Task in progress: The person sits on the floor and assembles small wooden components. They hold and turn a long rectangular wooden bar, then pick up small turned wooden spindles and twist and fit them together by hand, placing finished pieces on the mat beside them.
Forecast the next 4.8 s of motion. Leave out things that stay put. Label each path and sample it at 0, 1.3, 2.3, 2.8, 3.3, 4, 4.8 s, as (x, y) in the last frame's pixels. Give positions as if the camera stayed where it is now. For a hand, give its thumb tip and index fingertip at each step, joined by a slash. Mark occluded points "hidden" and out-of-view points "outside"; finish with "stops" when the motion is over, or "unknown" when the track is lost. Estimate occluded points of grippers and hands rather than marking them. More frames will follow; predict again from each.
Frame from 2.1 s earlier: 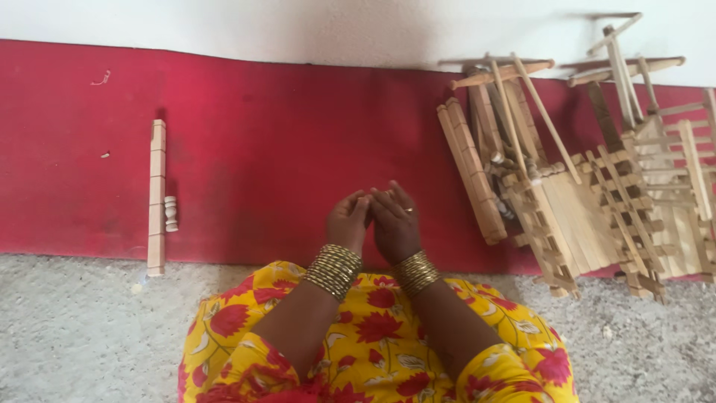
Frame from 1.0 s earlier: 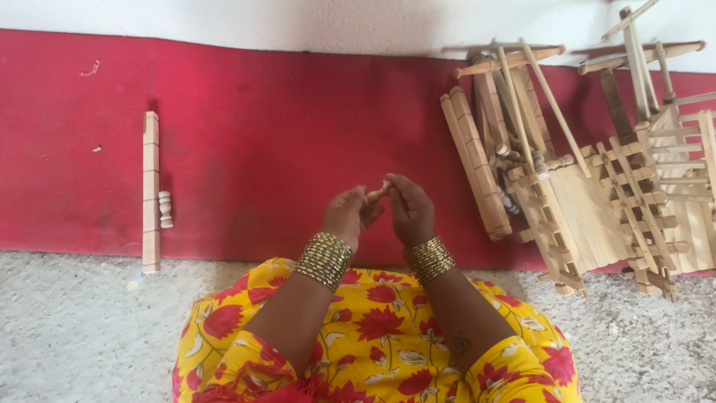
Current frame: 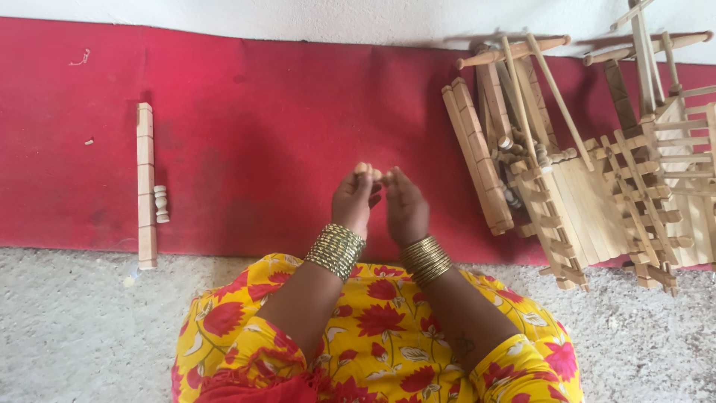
small turned wooden spindle: (373, 174) (376, 190) (385, 200) (386, 199) (384, 185) (393, 192) (390, 188)
left hand: (368, 172)/(374, 171) (366, 181)/(381, 180) (379, 184)/(391, 187) (380, 185)/(393, 188) (375, 174)/(388, 182) (387, 186)/(395, 195) (381, 183)/(392, 190)
right hand: (392, 186)/(391, 172) (387, 190)/(379, 185) (406, 175)/(400, 172) stops

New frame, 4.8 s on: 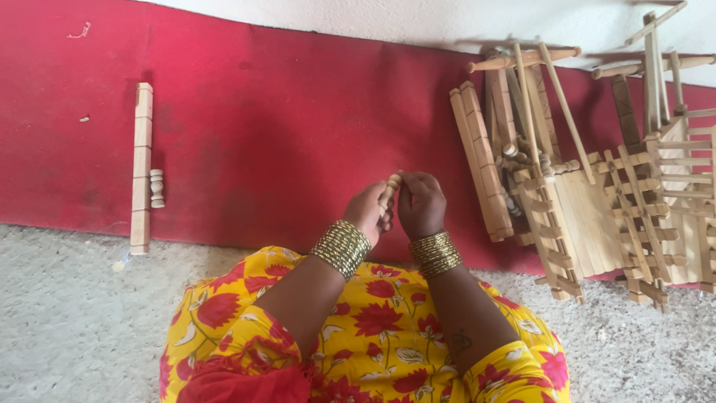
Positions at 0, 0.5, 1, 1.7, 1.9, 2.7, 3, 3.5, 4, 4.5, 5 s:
small turned wooden spindle: (390, 188) (371, 178) (380, 192) (377, 180) (389, 192) (390, 195) (379, 177) (399, 186) (393, 190) (381, 180) (377, 178)
left hand: (382, 182)/(393, 190) (368, 168)/(378, 173) (375, 176)/(386, 184) (373, 169)/(381, 175) (383, 178)/(392, 190) (384, 182)/(395, 191) (372, 168)/(382, 183) (393, 186)/(404, 193) (386, 183)/(397, 189) (375, 175)/(385, 177) (374, 175)/(386, 175)
right hand: (409, 180)/(403, 172) (379, 200)/(371, 189) (395, 186)/(390, 181) (386, 197)/(376, 187) (407, 184)/(398, 174) (408, 182)/(401, 175) (387, 197)/(375, 189) (416, 178)/(410, 171) (408, 183)/(399, 177) (384, 196)/(379, 188) (379, 196)/(374, 187)

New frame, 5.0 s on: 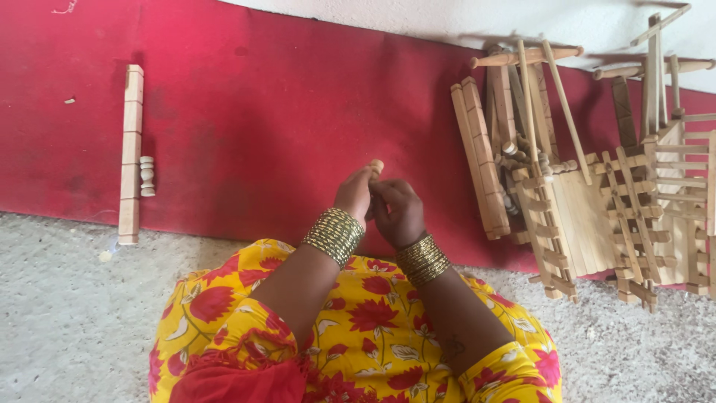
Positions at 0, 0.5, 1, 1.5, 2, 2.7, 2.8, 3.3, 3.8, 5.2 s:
small turned wooden spindle: (375, 172) (399, 178) (395, 178) (391, 178) (386, 169) (373, 168) (371, 166) (380, 175) (376, 172) (370, 170)
left hand: (372, 169)/(383, 169) (388, 173)/(398, 179) (373, 159)/(369, 169) (390, 164)/(378, 184) (388, 166)/(388, 160) (382, 170)/(381, 168) (375, 163)/(375, 166) (390, 178)/(384, 169) (386, 176)/(381, 166) (373, 166)/(373, 175)
right hand: (377, 190)/(372, 181) (420, 170)/(412, 168) (382, 191)/(378, 174) (389, 184)/(397, 175) (391, 187)/(393, 178) (404, 173)/(400, 171) (401, 175)/(398, 171) (406, 177)/(397, 174) (405, 175)/(400, 169) (391, 180)/(387, 178)

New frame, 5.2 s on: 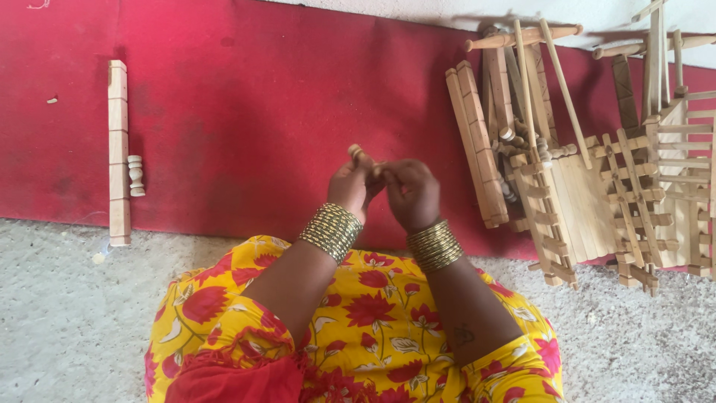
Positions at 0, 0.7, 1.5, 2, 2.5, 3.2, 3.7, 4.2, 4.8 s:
small turned wooden spindle: (365, 161) (385, 172) (387, 175) (388, 172) (370, 160) (378, 163) (385, 174) stops
left hand: (368, 157)/(368, 166) (376, 163)/(384, 176) (380, 166)/(387, 178) (378, 161)/(393, 181) (361, 154)/(374, 167) (369, 160)/(379, 168) (375, 160)/(384, 175) (380, 148)/(390, 167) (376, 153)/(390, 168)
right hand: (387, 171)/(382, 169) (395, 169)/(391, 160) (399, 167)/(395, 162) (396, 165)/(395, 161) (386, 174)/(380, 169) (385, 176)/(378, 168) (397, 166)/(392, 164) (405, 160)/(402, 156) (398, 166)/(393, 159)

